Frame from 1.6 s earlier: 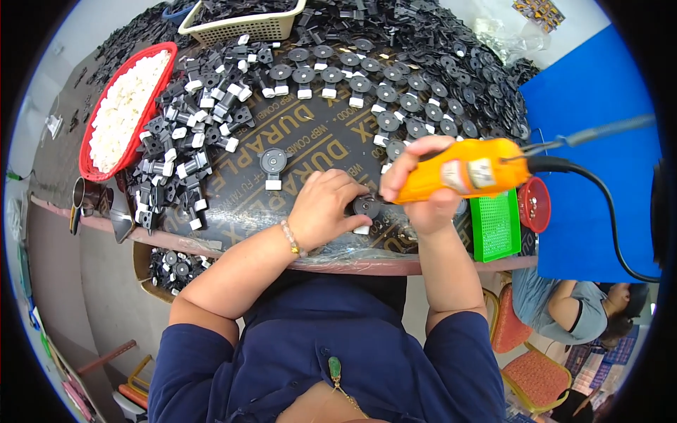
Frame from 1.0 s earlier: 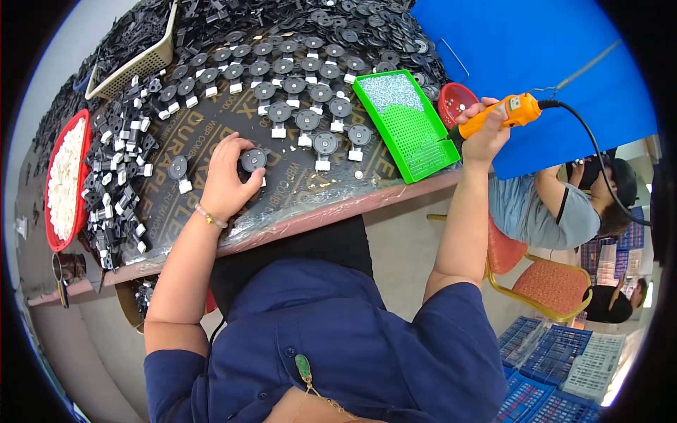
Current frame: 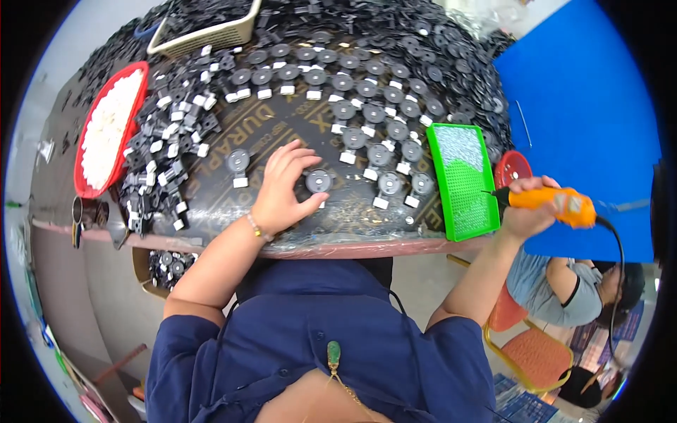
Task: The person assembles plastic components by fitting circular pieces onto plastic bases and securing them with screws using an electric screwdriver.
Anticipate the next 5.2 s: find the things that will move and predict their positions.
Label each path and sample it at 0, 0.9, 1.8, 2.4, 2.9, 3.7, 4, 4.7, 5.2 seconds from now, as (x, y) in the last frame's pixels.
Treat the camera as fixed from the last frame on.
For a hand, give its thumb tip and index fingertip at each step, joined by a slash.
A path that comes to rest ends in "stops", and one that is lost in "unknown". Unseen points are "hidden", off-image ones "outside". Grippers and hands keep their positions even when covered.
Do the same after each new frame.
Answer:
orange electric screwdriver: (548, 203) (414, 171) (391, 163) (424, 175) (494, 181) (525, 209) (538, 186) (453, 146) (326, 46)
black disc assembly with white tab: (318, 183) (319, 185) (324, 184) (310, 193) (199, 287) hidden hidden hidden hidden
black disc assembly with white tab: (238, 164) (238, 164) (238, 164) (238, 164) (191, 297) hidden hidden hidden hidden
black disc assembly with white tab: (353, 142) (353, 142) (353, 142) (353, 142) (353, 142) (356, 142) (334, 167) (317, 188) (317, 188)
left hand: (322, 197)/(319, 161) (320, 195)/(322, 186) (325, 199)/(326, 167) (309, 202)/(302, 174) (199, 303)/(199, 281) (353, 152)/(357, 140) (329, 173)/(338, 158) (411, 206)/(412, 146) (317, 119)/(304, 89)
right hand: (554, 210)/(543, 176) (444, 207)/(385, 142) (395, 192)/(359, 143) (446, 204)/(396, 144) (515, 207)/(478, 148) (534, 222)/(519, 174) (541, 183)/(530, 164) (531, 166)/(481, 123) (476, 176)/(462, 157)

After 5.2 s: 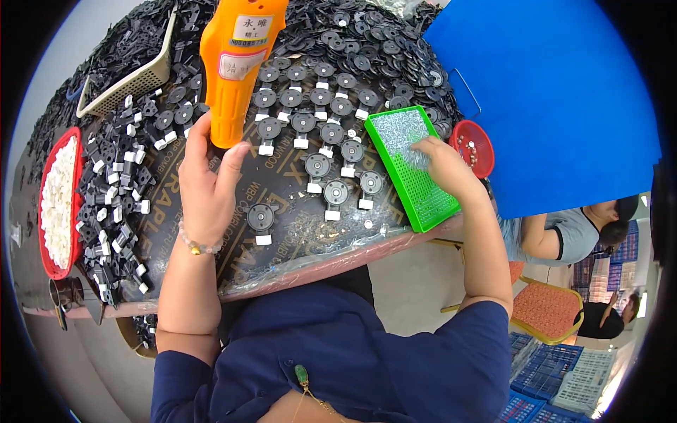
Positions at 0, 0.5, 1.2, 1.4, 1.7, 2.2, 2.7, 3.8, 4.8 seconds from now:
orange electric screwdriver: (239, 63) (269, 74) (267, 72) (267, 76) (284, 80) (269, 81) (266, 75) hidden (266, 88)
green screw tray: (414, 167) (414, 167) (414, 167) (414, 167) (414, 167) (421, 167) (424, 171) (434, 165) (421, 171)
left hand: (245, 146)/(226, 117) (261, 154)/(236, 121) (260, 152)/(237, 121) (258, 154)/(233, 124) (266, 156)/(242, 124) (261, 157)/(239, 128) (261, 155)/(237, 123) unknown
right hand: (435, 159)/(416, 144) (432, 187)/(412, 172) (422, 157)/(412, 145) (432, 205)/(424, 196) (429, 153)/(423, 144) (427, 225)/(424, 212) (417, 229)/(423, 224) (438, 210)/(444, 205) (464, 158)/(464, 138)

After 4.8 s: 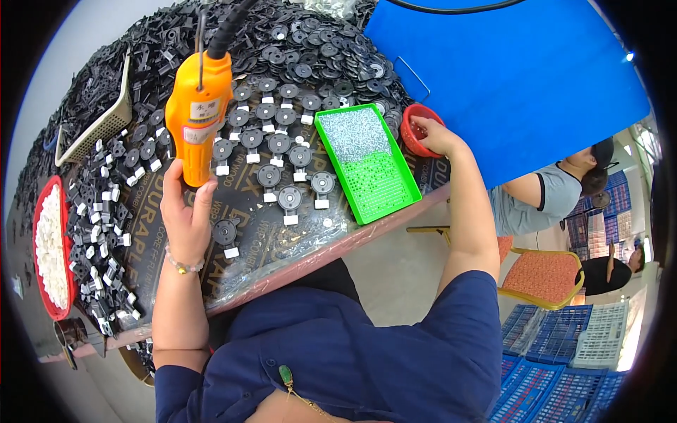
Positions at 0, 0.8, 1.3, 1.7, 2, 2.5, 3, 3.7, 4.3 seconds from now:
orange electric screwdriver: (199, 119) (182, 125) (189, 125) (185, 125) (187, 128) (178, 125) (176, 124) (170, 126) (165, 129)
right hand: (415, 139)/(411, 120) (401, 135)/(401, 136) (401, 134)/(402, 151) (421, 107)/(424, 121) (492, 141)/(486, 155) (529, 197)/(527, 196) (528, 203)/(526, 197) (543, 178)/(529, 181) (530, 168)/(519, 172)

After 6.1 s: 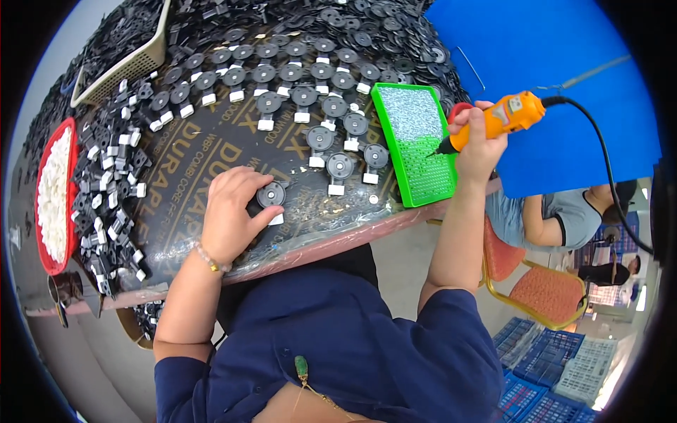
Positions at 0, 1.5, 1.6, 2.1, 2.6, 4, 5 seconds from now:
orange electric screwdriver: (494, 122) (352, 139) (352, 142) (343, 146) (481, 119) (349, 146) (482, 125)
black disc assembly with white tab: (272, 197) (283, 201) (283, 202) (283, 201) (285, 200) (292, 203) (291, 200)
left hand: (275, 212)/(267, 180) (290, 216)/(281, 185) (290, 216)/(281, 185) (290, 214)/(281, 184) (291, 216)/(283, 181) stops
right hand: (474, 109)/(479, 105) (314, 168)/(304, 121) (313, 170)/(303, 123) (271, 187)/(285, 146) (454, 113)/(452, 98) (316, 180)/(302, 132) (463, 111)/(461, 107)

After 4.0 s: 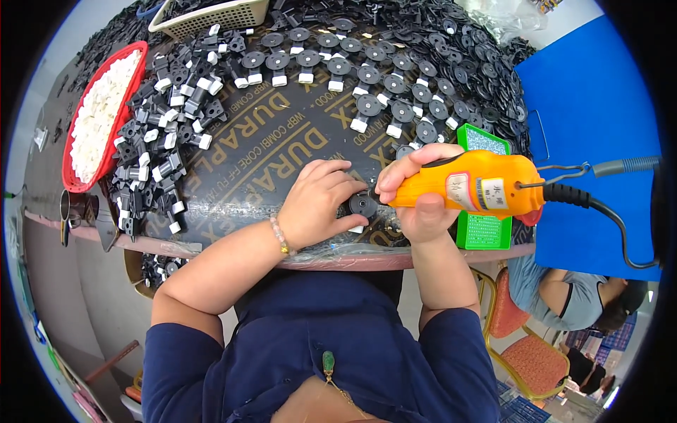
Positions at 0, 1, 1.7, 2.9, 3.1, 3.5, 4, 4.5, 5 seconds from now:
orange electric screwdriver: (463, 183) (545, 193) (555, 217) (489, 218) (479, 214) (460, 224) (558, 267) (556, 232) (565, 240)
black disc assembly with white tab: (362, 207) (360, 204) (360, 205) (364, 209) (363, 208) (363, 208) (300, 243) (241, 276) (196, 300)
left hand: (361, 221)/(363, 188) (359, 220)/(362, 186) (362, 221)/(365, 184) (359, 209)/(362, 200) (356, 205)/(362, 197) (360, 208)/(364, 201) (384, 220)/(390, 212) (431, 227)/(440, 208) (203, 306)/(207, 289)
right hand: (434, 204)/(417, 151) (534, 176)/(532, 171) (551, 206)/(546, 183) (479, 245)/(457, 179) (464, 234)/(443, 176) (404, 237)/(408, 191) (552, 275)/(549, 225) (548, 220)/(548, 204) (568, 233)/(565, 210)

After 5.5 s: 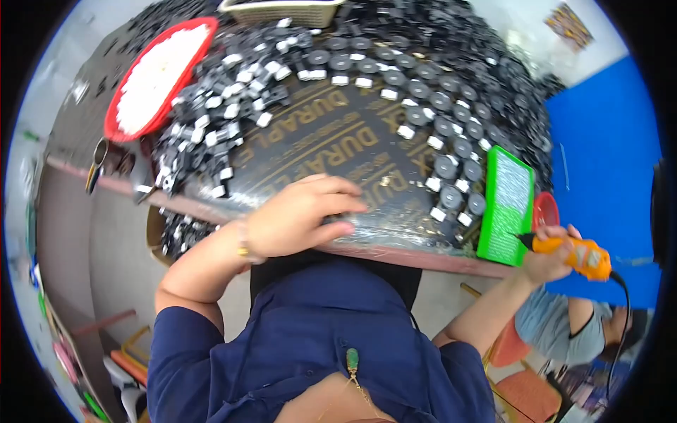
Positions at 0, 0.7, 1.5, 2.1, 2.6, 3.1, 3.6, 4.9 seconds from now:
orange electric screwdriver: (571, 254) (564, 234) (564, 238) (566, 257) (510, 190) (505, 189) (569, 212) (509, 192)
black disc assembly with white tab: (449, 200) (399, 203) (398, 201) (401, 203) (404, 204) (406, 204) (402, 204) (408, 204)
left hand: (350, 234)/(364, 209) (397, 217)/(417, 202) (390, 213)/(404, 186) (395, 214)/(406, 187) (397, 216)/(406, 188) (398, 216)/(408, 188) (396, 217)/(404, 189) (401, 221)/(406, 182)
right hand: (573, 245)/(574, 229) (559, 219)/(559, 213) (559, 224)/(560, 216) (566, 261)/(567, 222) (486, 197)/(477, 157) (469, 190)/(467, 162) (557, 205)/(553, 185) (488, 203)/(476, 159)

